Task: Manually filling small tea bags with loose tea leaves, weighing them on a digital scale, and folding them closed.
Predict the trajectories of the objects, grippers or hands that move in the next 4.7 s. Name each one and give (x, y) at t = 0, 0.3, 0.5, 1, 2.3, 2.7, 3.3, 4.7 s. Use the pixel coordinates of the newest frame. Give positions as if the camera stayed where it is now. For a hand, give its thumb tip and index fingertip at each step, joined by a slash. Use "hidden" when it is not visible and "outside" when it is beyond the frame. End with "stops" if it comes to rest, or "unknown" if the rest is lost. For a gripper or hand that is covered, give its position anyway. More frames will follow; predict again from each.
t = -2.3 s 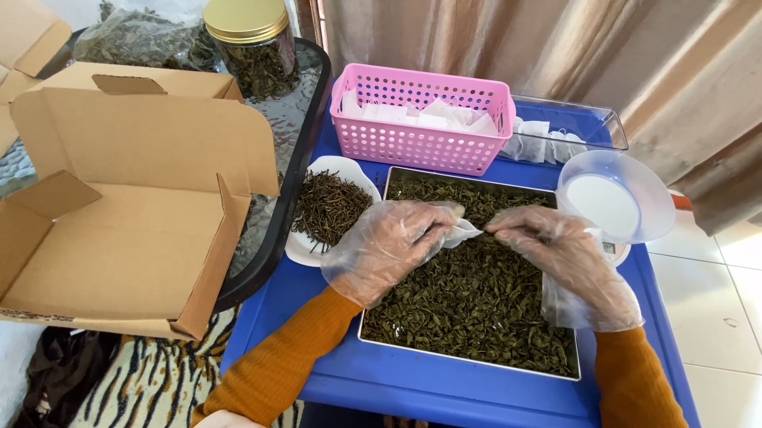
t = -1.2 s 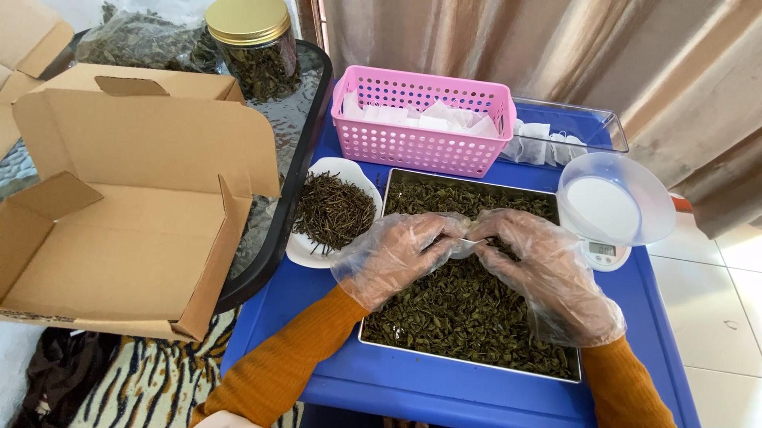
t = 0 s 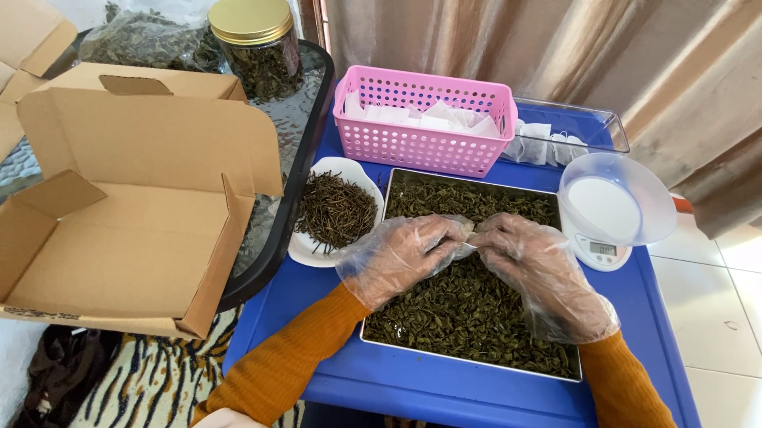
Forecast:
small white tea bag: (464, 247) (463, 249) (461, 242) (458, 224) (445, 219) (460, 231) (456, 241) (465, 253)
left hand: (466, 243)/(463, 238) (462, 242)/(462, 240) (454, 232)/(457, 229) (446, 217)/(450, 208) (438, 212)/(442, 204) (450, 225)/(454, 220) (456, 228)/(454, 223) (460, 243)/(463, 220)
right hand: (472, 247)/(472, 237) (474, 239)/(473, 229) (479, 240)/(471, 228) (478, 250)/(475, 240) (468, 224)/(467, 220) (489, 224)/(490, 218) (465, 240)/(465, 224) (469, 235)/(471, 231)

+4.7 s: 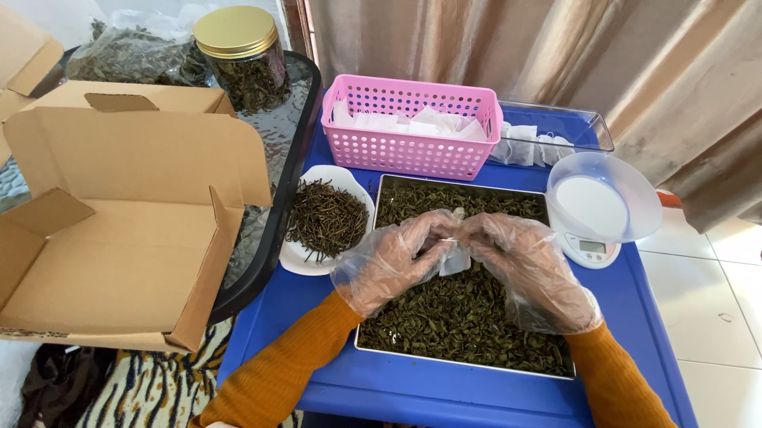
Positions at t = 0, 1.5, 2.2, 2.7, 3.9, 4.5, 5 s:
small white tea bag: (454, 257) (455, 263) (453, 263) (454, 265) (457, 253) (456, 252) (530, 206)
left hand: (448, 247)/(451, 224) (446, 250)/(452, 231) (446, 252)/(451, 231) (447, 252)/(451, 231) (451, 255)/(452, 223) (455, 249)/(454, 224) (459, 265)/(459, 212)
right hand: (457, 239)/(459, 234) (609, 266)/(591, 263) (618, 267)/(594, 261) (602, 259)/(600, 269) (457, 244)/(466, 237) (454, 249)/(459, 237) (562, 201)/(553, 188)

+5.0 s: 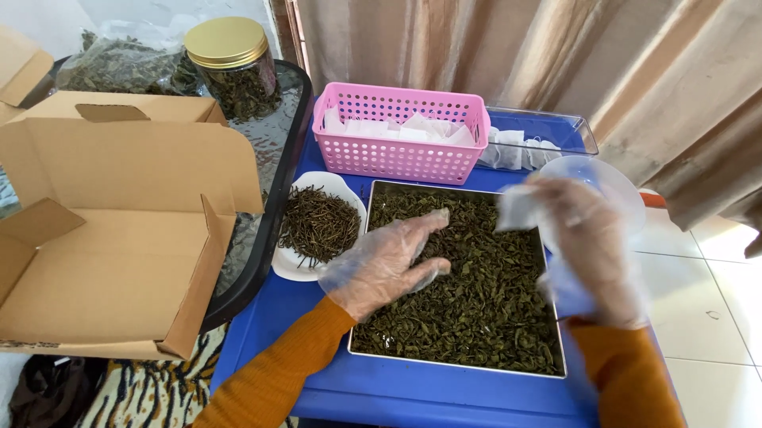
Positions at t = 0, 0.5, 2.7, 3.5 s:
small white tea bag: (517, 208) (583, 199) (578, 202) (577, 206)
left hand: (448, 266)/(448, 215) (448, 279)/(443, 225) (422, 236)/(424, 257) (423, 240)/(433, 226)
right hand: (547, 203)/(538, 190) (607, 180)/(607, 178) (593, 192)/(593, 185) (568, 205)/(576, 186)

